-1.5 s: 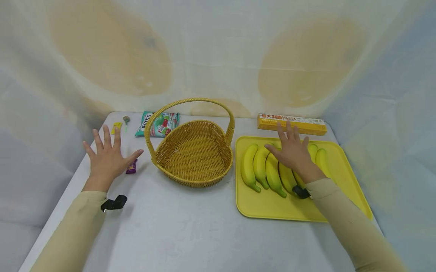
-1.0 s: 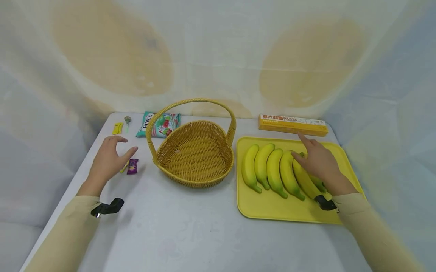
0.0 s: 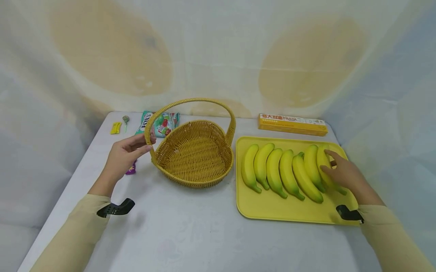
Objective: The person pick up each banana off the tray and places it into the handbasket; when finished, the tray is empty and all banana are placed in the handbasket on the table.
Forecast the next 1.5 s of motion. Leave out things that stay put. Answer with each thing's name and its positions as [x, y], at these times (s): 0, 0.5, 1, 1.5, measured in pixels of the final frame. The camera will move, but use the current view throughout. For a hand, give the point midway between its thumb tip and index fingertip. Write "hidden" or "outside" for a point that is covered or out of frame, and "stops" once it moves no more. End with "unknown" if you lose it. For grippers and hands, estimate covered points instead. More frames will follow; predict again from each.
yellow banana: [325, 171] [298, 162] [255, 164] [214, 154]
right hand: [323, 158] [296, 153] [252, 157] [207, 143]

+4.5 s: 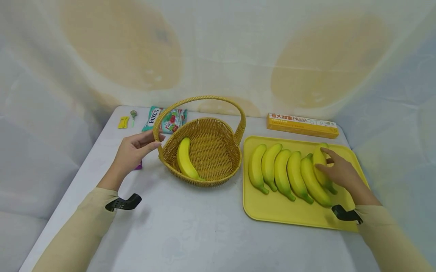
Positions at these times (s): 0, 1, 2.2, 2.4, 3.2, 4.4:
yellow banana: [320, 168] [238, 162] [196, 159] [200, 159] stops
yellow banana: [311, 182] [311, 182] [311, 182] [311, 182] [314, 188] [267, 171]
right hand: [318, 155] [231, 147] [195, 149] [198, 146] [289, 157] [256, 155]

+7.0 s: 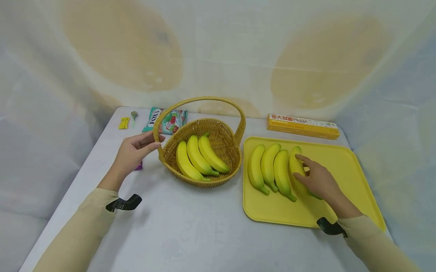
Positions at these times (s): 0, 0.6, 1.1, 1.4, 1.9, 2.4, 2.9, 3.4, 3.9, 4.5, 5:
yellow banana: [297, 171] [245, 166] [197, 158] [182, 161] stops
yellow banana: [282, 175] [282, 175] [282, 175] [282, 175] [282, 175] [282, 175] [284, 175] [271, 170] [219, 154] [195, 155] [195, 154]
right hand: [294, 166] [240, 155] [189, 147] [180, 150] [189, 152] [254, 157] [282, 166] [268, 160] [216, 143] [191, 146] [202, 145]

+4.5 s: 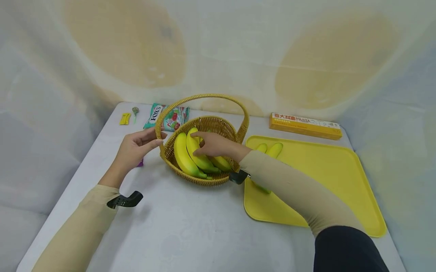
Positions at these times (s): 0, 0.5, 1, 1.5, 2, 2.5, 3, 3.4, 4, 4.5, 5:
yellow banana: [274, 151] [274, 151] [274, 151] [279, 166] [277, 166] [234, 157] [209, 148] stops
yellow banana: [261, 150] [261, 150] [261, 150] [261, 150] [261, 150] [261, 150] [261, 150] [261, 150] [261, 150] [262, 168] [272, 169]
right hand: [193, 144] [204, 143] [260, 152] [278, 161] [276, 160] [233, 147] [207, 139] [206, 140] [244, 155] [263, 169] [273, 167]

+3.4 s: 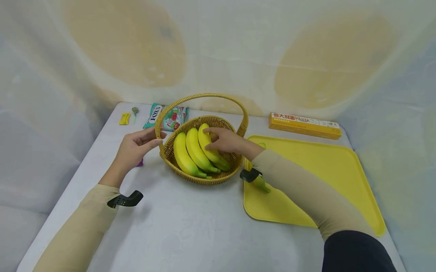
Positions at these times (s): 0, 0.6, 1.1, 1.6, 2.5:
yellow banana: [260, 181] [260, 181] [262, 167] [272, 168] [223, 144]
right hand: [205, 139] [243, 154] [262, 168] [271, 165] [221, 138]

